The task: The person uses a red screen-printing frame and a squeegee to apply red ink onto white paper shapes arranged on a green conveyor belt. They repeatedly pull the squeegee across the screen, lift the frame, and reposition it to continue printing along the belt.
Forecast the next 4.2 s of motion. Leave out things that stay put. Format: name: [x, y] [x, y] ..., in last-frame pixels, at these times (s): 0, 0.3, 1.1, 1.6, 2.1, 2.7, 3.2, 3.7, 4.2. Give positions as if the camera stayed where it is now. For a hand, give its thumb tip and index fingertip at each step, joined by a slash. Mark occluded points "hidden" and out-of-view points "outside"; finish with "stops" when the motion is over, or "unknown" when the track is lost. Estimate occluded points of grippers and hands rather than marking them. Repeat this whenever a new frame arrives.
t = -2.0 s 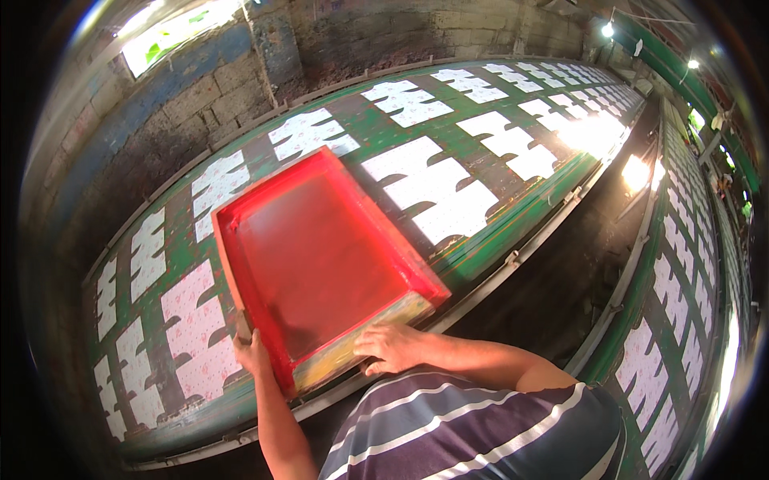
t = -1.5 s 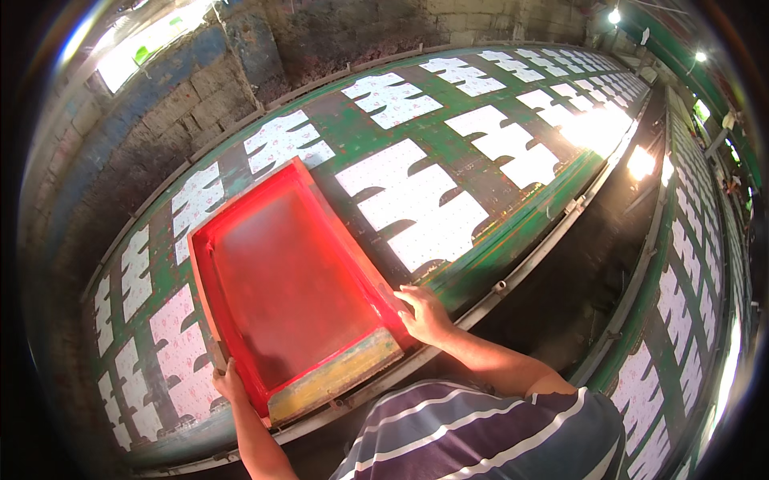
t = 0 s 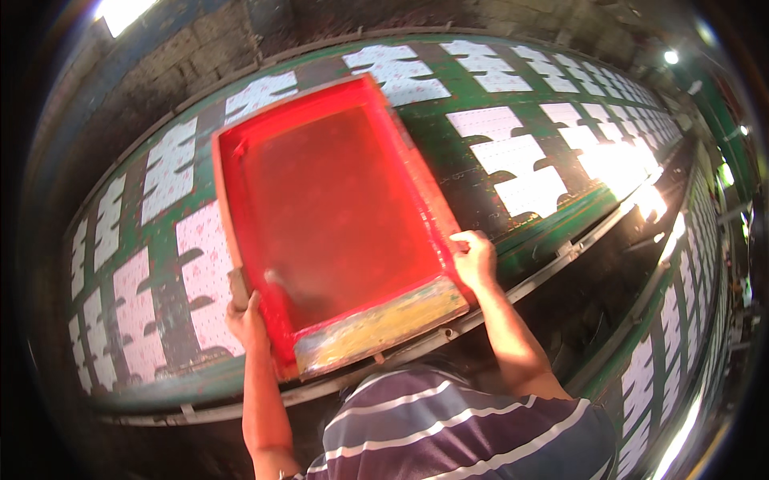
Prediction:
red screen-printing frame: [336, 218] [371, 215] [381, 213] [378, 210] [377, 220] [377, 218] [373, 208] [370, 208] [380, 216]
wooden squeegee: [380, 326] [380, 326] [380, 326] [432, 295] [440, 312] [392, 216] [352, 133] [349, 123] [384, 198]
left hand: [254, 293]/[246, 294] [293, 286]/[284, 289] [310, 282]/[298, 285] [311, 272]/[284, 269] [300, 275]/[287, 266] [298, 285]/[286, 277] [296, 296]/[282, 289] [296, 296]/[284, 289] [292, 283]/[285, 279]
right hand: [456, 248]/[453, 238] [491, 243]/[486, 231] [472, 306]/[460, 283] [440, 297]/[419, 293] [443, 320]/[423, 307] [390, 218]/[375, 215] [352, 133]/[335, 134] [349, 125]/[337, 125] [386, 199]/[369, 202]

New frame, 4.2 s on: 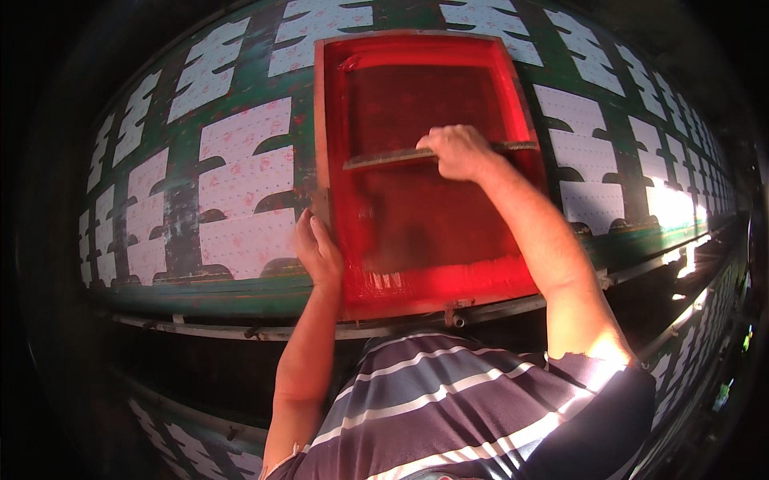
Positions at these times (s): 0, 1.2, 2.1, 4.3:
red screen-printing frame: [430, 170] [447, 169] [446, 164] [580, 162]
wooden squeegee: [441, 152] [465, 294] [465, 294] [599, 261]
left hand: [314, 218]/[307, 210] [318, 211]/[303, 222] [312, 220]/[304, 224] [533, 194]/[528, 197]
right hand: [443, 154]/[424, 151] [531, 271]/[530, 258] [544, 241]/[545, 222] [608, 277]/[602, 259]

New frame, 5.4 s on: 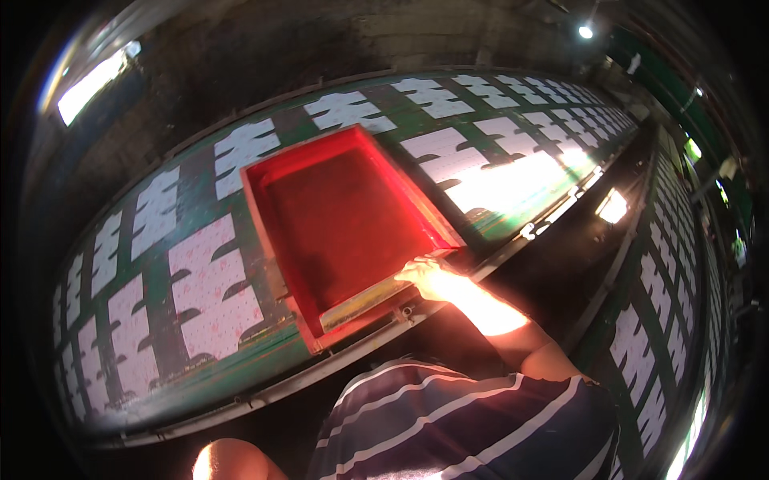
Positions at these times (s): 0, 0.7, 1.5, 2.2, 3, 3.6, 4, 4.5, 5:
red screen-printing frame: [342, 226] [342, 223] [342, 234] [346, 239] [337, 230] [335, 222] [338, 234] [350, 220] [420, 191]
wooden squeegee: [387, 289] [392, 298] [315, 170] [337, 197] [388, 302] [405, 287] stops
left hand: outside [257, 265]/[254, 265] [263, 276]/[267, 282] [260, 267]/[263, 275] [250, 260]/[255, 266] [255, 287]/[249, 296] [272, 304]/[264, 308] [282, 281]/[275, 282] [386, 236]/[379, 238]
right hand: [416, 286]/[397, 279] [403, 298]/[384, 295] [318, 170]/[304, 173] [346, 195]/[330, 203] [385, 334]/[379, 306] [440, 251]/[435, 238] [432, 251]/[430, 231] [448, 229]/[440, 221] [508, 191]/[507, 189]

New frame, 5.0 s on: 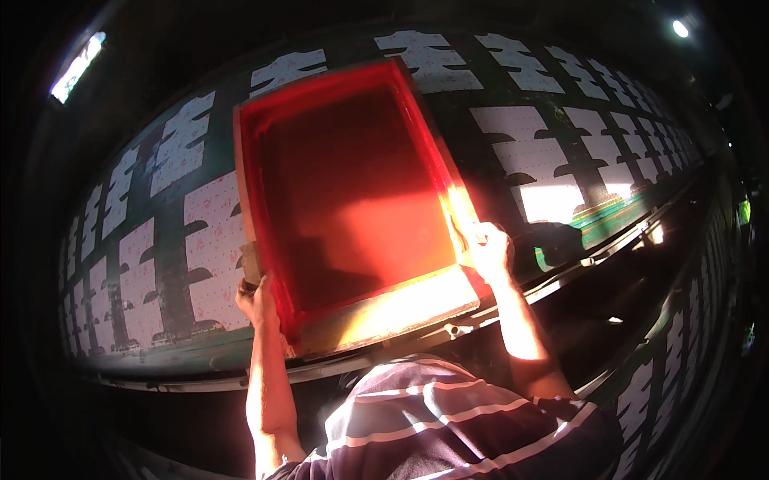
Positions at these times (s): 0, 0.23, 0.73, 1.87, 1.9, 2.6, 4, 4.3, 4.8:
red screen-printing frame: [351, 202] [379, 194] [393, 194] [399, 206] [399, 207] [396, 200] [395, 203] [397, 196] [394, 182]
wooden squeegee: [387, 312] [387, 312] [387, 312] [450, 299] [452, 301] [409, 189] [413, 206] [437, 280] [438, 292]
left hand: [268, 271]/[262, 271] [299, 266]/[289, 267] [314, 260]/[301, 261] [312, 251]/[299, 245] [310, 251]/[299, 245] [304, 261]/[297, 255] [296, 254]/[307, 268] [324, 241]/[304, 257] [305, 241]/[287, 247]
right hand: [471, 236]/[473, 231] [497, 227]/[500, 221] [508, 226]/[511, 221] [457, 302]/[439, 292] [456, 306]/[440, 295] [413, 190]/[392, 183] [423, 205]/[400, 206] [443, 285]/[424, 280] [439, 320]/[428, 296]

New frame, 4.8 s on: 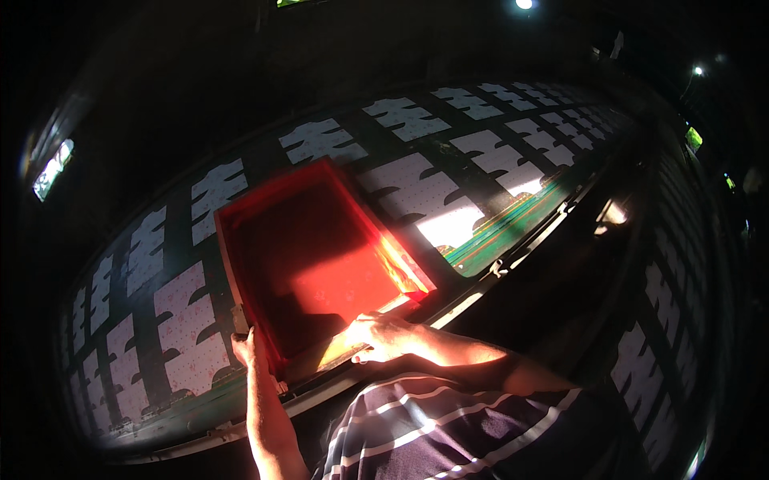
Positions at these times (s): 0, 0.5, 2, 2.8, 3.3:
red screen-printing frame: [315, 262] [313, 264] [396, 216] [419, 206] [420, 210]
wooden squeegee: [358, 338] [356, 343] [356, 343] [356, 343] [474, 263]
left hand: [253, 324]/[240, 332] [241, 334]/[234, 343] [349, 283]/[321, 298] [379, 270]/[351, 284] [379, 261]/[355, 277]
right hand: [359, 360]/[344, 342] [406, 275]/[404, 263] [486, 215]/[484, 211] [501, 215]/[495, 203] [486, 259]/[470, 255]

